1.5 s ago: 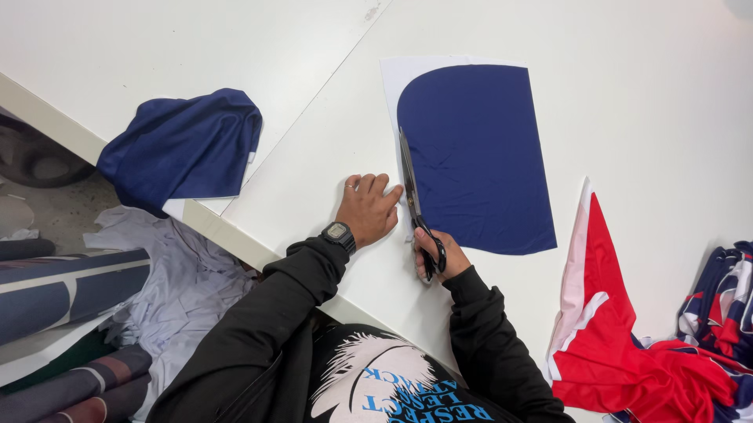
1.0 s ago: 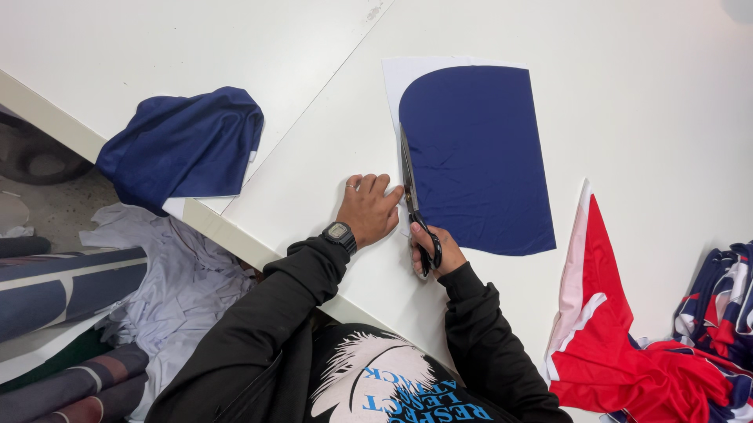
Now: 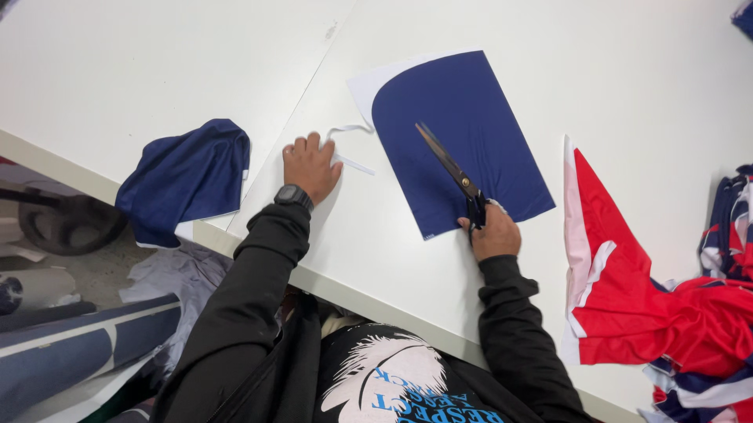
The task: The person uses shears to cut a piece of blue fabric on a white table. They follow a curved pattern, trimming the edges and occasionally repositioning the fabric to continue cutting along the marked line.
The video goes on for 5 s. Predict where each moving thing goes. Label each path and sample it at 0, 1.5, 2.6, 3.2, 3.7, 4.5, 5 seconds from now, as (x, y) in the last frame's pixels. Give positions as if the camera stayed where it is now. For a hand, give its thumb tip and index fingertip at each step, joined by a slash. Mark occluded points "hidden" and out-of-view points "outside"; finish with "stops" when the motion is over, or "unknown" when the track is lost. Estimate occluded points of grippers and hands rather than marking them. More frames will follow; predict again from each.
black-handled tailor's shears: (466, 184) (414, 241) (404, 237) (398, 234) (393, 235) (383, 227) (385, 230)
white fabric trim strip: (362, 103) (348, 143) (346, 143) (343, 142) (343, 144) (344, 140) (351, 142)
left hand: (337, 161)/(326, 142) (368, 190)/(362, 184) (366, 190)/(360, 189) (363, 188)/(359, 189) (354, 182)/(349, 183) (345, 177)/(341, 177) (346, 180)/(342, 181)
right hand: (457, 219)/(487, 207) (419, 266)/(428, 280) (409, 258)/(417, 276) (406, 257)/(412, 275) (400, 258)/(402, 279) (383, 254)/(388, 273) (387, 254)/(386, 277)

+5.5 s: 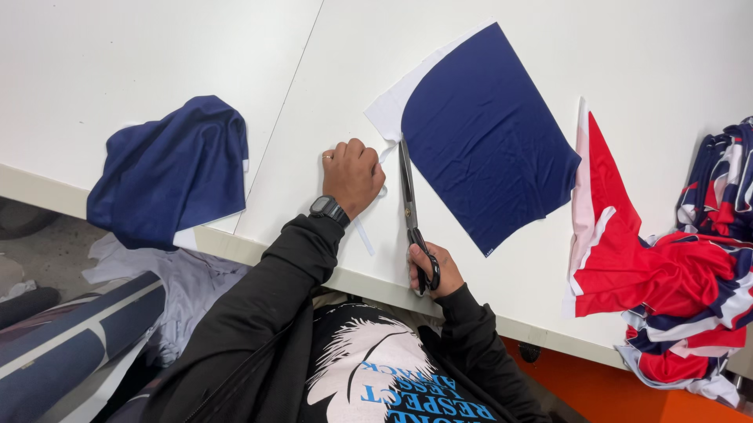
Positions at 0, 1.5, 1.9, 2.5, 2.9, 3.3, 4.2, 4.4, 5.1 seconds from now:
black-handled tailor's shears: (412, 217) (416, 219) (412, 221) (409, 216) (408, 214) (464, 240) (406, 283) (402, 277) (400, 253)
white fabric trim strip: (385, 127) (396, 136) (395, 137) (397, 139) (398, 136) (396, 141) (394, 168) (393, 170) (387, 171)
left hand: (376, 165)/(372, 164) (375, 169)/(371, 167) (376, 170)/(372, 168) (374, 170)/(369, 169) (377, 170)/(371, 169) (373, 148)/(367, 142) (382, 202)/(385, 177) (383, 201)/(383, 183) (381, 198)/(379, 185)
right hand: (413, 242)/(411, 263) (419, 245)/(411, 264) (412, 244)/(406, 264) (408, 237)/(401, 259) (401, 234)/(398, 255) (441, 281)/(460, 286) (403, 321)/(403, 331) (395, 309)/(394, 320) (395, 278)/(390, 295)

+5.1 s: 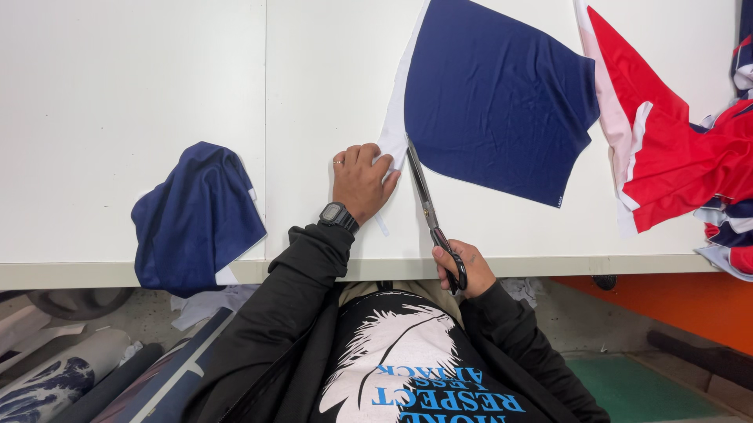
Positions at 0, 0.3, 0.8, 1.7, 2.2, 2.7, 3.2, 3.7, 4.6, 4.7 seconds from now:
black-handled tailor's shears: (432, 220) (431, 220) (427, 218) (422, 212) (417, 210) (418, 205) (519, 180) (566, 103) (535, 98) (535, 100)
navy fabric panel with curved edge: (497, 103) (497, 103) (497, 103) (497, 103) (497, 103) (497, 103) (494, 102) (513, 122) (525, 29) (518, 34)
white fabric trim strip: (392, 146) (391, 146) (394, 142) (395, 142) (393, 142) (396, 144) (365, 107) (398, 180) (449, 146) (449, 150)
left hand: (395, 174)/(389, 162) (395, 174)/(388, 163) (396, 173)/(391, 163) (392, 172)/(391, 165) (391, 172)/(391, 167) (393, 173)/(393, 168) (349, 105)/(341, 89) (438, 124)/(436, 100) (434, 176)/(430, 154) (432, 178)/(430, 159)
right hand: (434, 245)/(436, 262) (431, 246)/(433, 263) (427, 244)/(428, 261) (419, 237)/(420, 257) (414, 233)/(416, 253) (412, 228)/(414, 248) (500, 217)/(534, 209) (556, 143)/(588, 128) (531, 131)/(558, 107) (533, 134)/(561, 109)

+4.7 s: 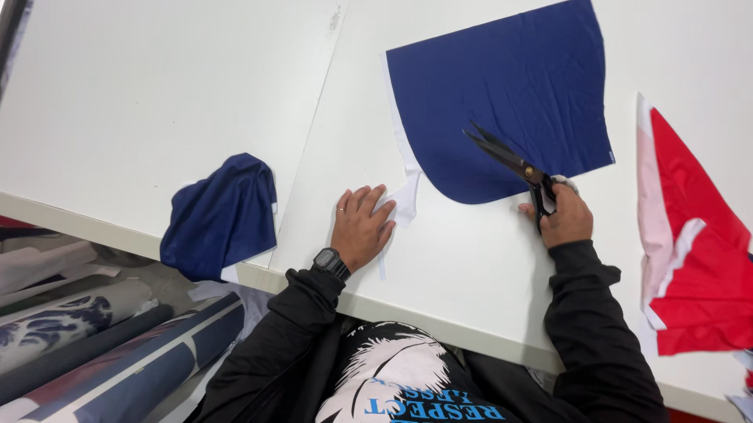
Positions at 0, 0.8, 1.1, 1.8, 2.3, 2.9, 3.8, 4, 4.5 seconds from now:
black-handled tailor's shears: (527, 173) (454, 243) (448, 227) (451, 223) (450, 222) (439, 219) stops
white fabric trim strip: (404, 200) (395, 163) (390, 159) (392, 159) (392, 159) (390, 161) (393, 191) stops
left hand: (390, 224)/(392, 204) (404, 184)/(398, 171) (402, 184)/(397, 171) (404, 184)/(399, 170) (404, 184)/(398, 169) (403, 185)/(397, 172) (399, 165)/(397, 152) (397, 167)/(396, 154) (397, 168)/(397, 160)
right hand: (517, 208)/(553, 189) (459, 278)/(469, 286) (453, 262)/(464, 270) (455, 259)/(468, 267) (454, 259)/(468, 266) (441, 251)/(453, 263) (445, 255)/(454, 270) (443, 254)/(453, 268) (442, 251)/(453, 264)

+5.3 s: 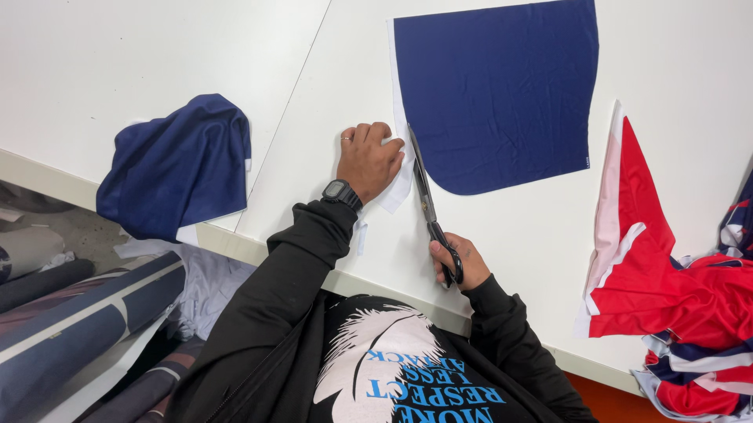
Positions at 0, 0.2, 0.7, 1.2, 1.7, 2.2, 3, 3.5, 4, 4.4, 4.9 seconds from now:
black-handled tailor's shears: (428, 209) (425, 204) (422, 200) (421, 195) (419, 188) (418, 182) (413, 175) (412, 174) (409, 172) (408, 162) (408, 157)
white fabric trim strip: (400, 181) (398, 182) (397, 183) (397, 184) (396, 185) (393, 187) (392, 187) (384, 186) stops
left hand: (399, 153)/(399, 147) (399, 154)/(399, 147) (399, 153)/(397, 147) (399, 154)/(398, 146) (399, 153)/(398, 146) (399, 154)/(398, 146) (399, 153)/(396, 148) (382, 126)/(387, 104) stops
right hand: (430, 239)/(434, 256) (428, 233)/(433, 251) (424, 228)/(429, 247) (420, 222)/(427, 242) (418, 214)/(423, 233) (417, 207)/(420, 228) (410, 201)/(415, 220) (411, 200)/(415, 221) (407, 198)/(411, 217) (408, 186)/(410, 208) (408, 182)/(411, 204)

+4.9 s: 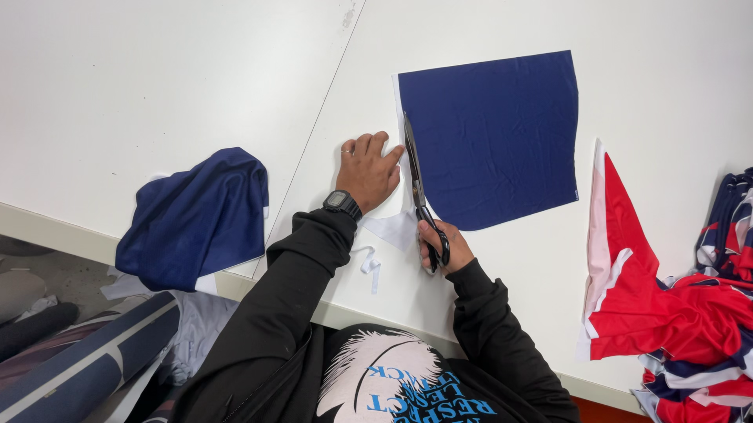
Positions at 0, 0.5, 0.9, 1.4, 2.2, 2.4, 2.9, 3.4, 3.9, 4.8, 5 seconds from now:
black-handled tailor's shears: (419, 196) (418, 192) (418, 187) (416, 184) (414, 174) (412, 172) (412, 170) (411, 166) (410, 160) (498, 217) (506, 200)
white fabric trim strip: (394, 224) (393, 223) (391, 224) (390, 221) (389, 216) (389, 214) (388, 214) (388, 214) (389, 212) (391, 239) (366, 268)
left hand: (394, 169)/(399, 149) (394, 170)/(399, 149) (395, 171)/(400, 149) (395, 171)/(399, 150) (395, 172)/(399, 151) (395, 172)/(399, 151) (395, 172)/(398, 151) (387, 127)/(392, 100) (387, 126)/(391, 98) (381, 243)/(380, 241) (355, 275)/(346, 272)
right hand: (421, 220)/(423, 240) (417, 215)/(420, 235) (419, 210)/(421, 230) (417, 204)/(420, 226) (416, 191)/(418, 215) (413, 188)/(416, 211) (408, 189)/(416, 208) (408, 186)/(413, 209) (404, 179)/(412, 202) (473, 254)/(498, 256) (494, 230)/(524, 219)

